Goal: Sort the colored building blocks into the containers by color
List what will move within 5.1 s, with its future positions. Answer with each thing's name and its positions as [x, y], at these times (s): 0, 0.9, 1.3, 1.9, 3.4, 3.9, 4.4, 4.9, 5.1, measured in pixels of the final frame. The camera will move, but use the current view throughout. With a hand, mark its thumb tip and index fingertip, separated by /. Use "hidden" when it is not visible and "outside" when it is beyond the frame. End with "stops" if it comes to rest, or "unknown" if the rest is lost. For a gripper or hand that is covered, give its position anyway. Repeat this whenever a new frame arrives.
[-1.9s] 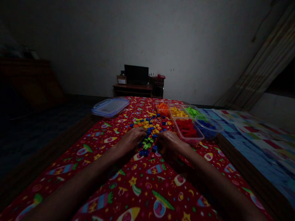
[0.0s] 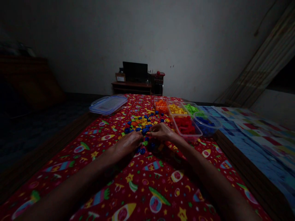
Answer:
handful of green blocks: [146, 141] [147, 137] [148, 134] hidden [192, 106] [192, 108] [192, 108] hidden hidden
left hand: [140, 142]/[141, 145] [138, 141]/[139, 144] [149, 131]/[151, 128] [144, 126]/[145, 115] [137, 128]/[143, 126] [138, 129]/[143, 129] [135, 125]/[139, 123] [128, 146]/[131, 126] [131, 146]/[136, 130]
right hand: [150, 134]/[151, 135] [146, 144]/[147, 146] unknown

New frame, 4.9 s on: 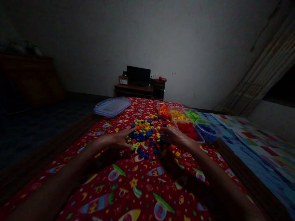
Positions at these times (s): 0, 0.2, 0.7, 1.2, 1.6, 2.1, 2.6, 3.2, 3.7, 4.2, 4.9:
handful of blue blocks: hidden hidden hidden hidden [151, 136] [148, 137] [148, 139] [148, 142] [148, 134] [178, 126] [208, 117]
left hand: [132, 149]/[135, 129] [135, 149]/[139, 133] [142, 137]/[144, 130] [145, 141]/[149, 139] [141, 136]/[144, 129] [139, 135]/[138, 134] [139, 142]/[141, 142] [145, 149]/[145, 147] [149, 130]/[149, 130] [148, 133]/[148, 122] [137, 123]/[140, 122]
right hand: [163, 137]/[159, 133] [161, 141]/[158, 140] [164, 134]/[161, 134] [164, 141]/[157, 139] [155, 138]/[149, 132] [149, 141]/[146, 139] [146, 148]/[147, 145] [149, 142]/[146, 139] [147, 130]/[146, 130] unknown

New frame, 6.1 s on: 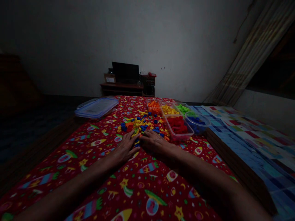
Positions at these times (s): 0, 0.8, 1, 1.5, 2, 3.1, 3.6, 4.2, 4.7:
handful of blue blocks: hidden hidden [158, 131] hidden hidden [162, 124] [156, 133] [153, 132] [153, 134]
left hand: [139, 148]/[141, 135] [141, 142]/[141, 142] [135, 140]/[136, 139] [132, 152]/[134, 154] [145, 149]/[145, 149] [142, 128]/[142, 130] [145, 129]/[143, 133] [147, 140]/[150, 140] [144, 139]/[143, 138]
right hand: [143, 146]/[139, 140] [152, 138]/[152, 136] [157, 133]/[157, 133] [154, 141]/[155, 140] [152, 147]/[152, 145] [160, 116]/[159, 122] [158, 139]/[158, 137] [155, 133]/[155, 135] [159, 139]/[155, 141]

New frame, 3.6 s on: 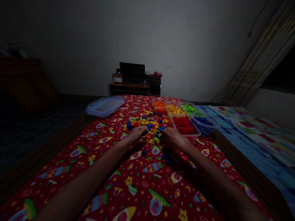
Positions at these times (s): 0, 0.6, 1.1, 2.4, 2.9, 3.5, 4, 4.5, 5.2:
handful of blue blocks: [160, 132] [158, 131] [157, 134] [154, 138] [170, 121] [204, 121] hidden hidden hidden
left hand: [149, 128]/[148, 132] [152, 139]/[154, 140] [149, 138]/[148, 137] [152, 145]/[155, 136] [168, 128]/[172, 119] [190, 108]/[192, 101] [136, 119]/[139, 117] [130, 128]/[134, 124] [130, 129]/[131, 121]
right hand: [163, 139]/[163, 136] [160, 133]/[160, 134] [163, 139]/[160, 140] [155, 139]/[153, 135] [171, 111]/[168, 115] [213, 102]/[211, 106] [165, 116]/[161, 117] [160, 131]/[158, 129] [158, 130]/[159, 130]

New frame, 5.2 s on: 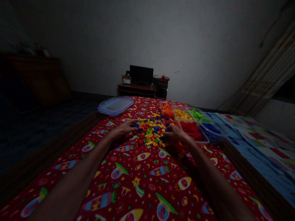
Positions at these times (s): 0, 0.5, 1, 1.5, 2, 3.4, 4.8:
handful of blue blocks: [134, 125] [134, 123] [131, 123] [139, 128] [153, 124] [158, 129] [219, 118]
left hand: [138, 129]/[140, 122] [134, 120]/[136, 119] [137, 124]/[137, 124] [140, 132]/[140, 131] [148, 127]/[147, 128] [155, 118]/[160, 122] [139, 117]/[142, 113]
right hand: [165, 133]/[166, 134] [163, 125]/[160, 125] [154, 132]/[153, 127] [156, 133]/[154, 130] [159, 126]/[159, 125] [160, 121]/[157, 124] [213, 115]/[214, 118]

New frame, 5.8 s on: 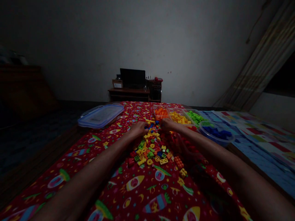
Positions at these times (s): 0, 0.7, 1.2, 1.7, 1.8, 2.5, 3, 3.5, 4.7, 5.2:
handful of blue blocks: [157, 123] [154, 125] hidden hidden hidden [205, 115] hidden hidden hidden hidden
few blue blocks: [147, 127] [139, 125] [133, 126] [141, 131] [144, 131] [141, 127] [140, 125] [132, 134] [131, 143] [154, 146]
left hand: [147, 130]/[148, 126] [142, 127]/[142, 122] [136, 129]/[138, 127] [143, 135]/[145, 129] [143, 135]/[145, 132] [147, 133]/[149, 132] [147, 127]/[145, 128] [136, 130]/[135, 130] [138, 147]/[137, 148] [155, 149]/[158, 143]
right hand: [162, 125]/[162, 126] [159, 125]/[158, 124] [150, 127]/[150, 126] unknown

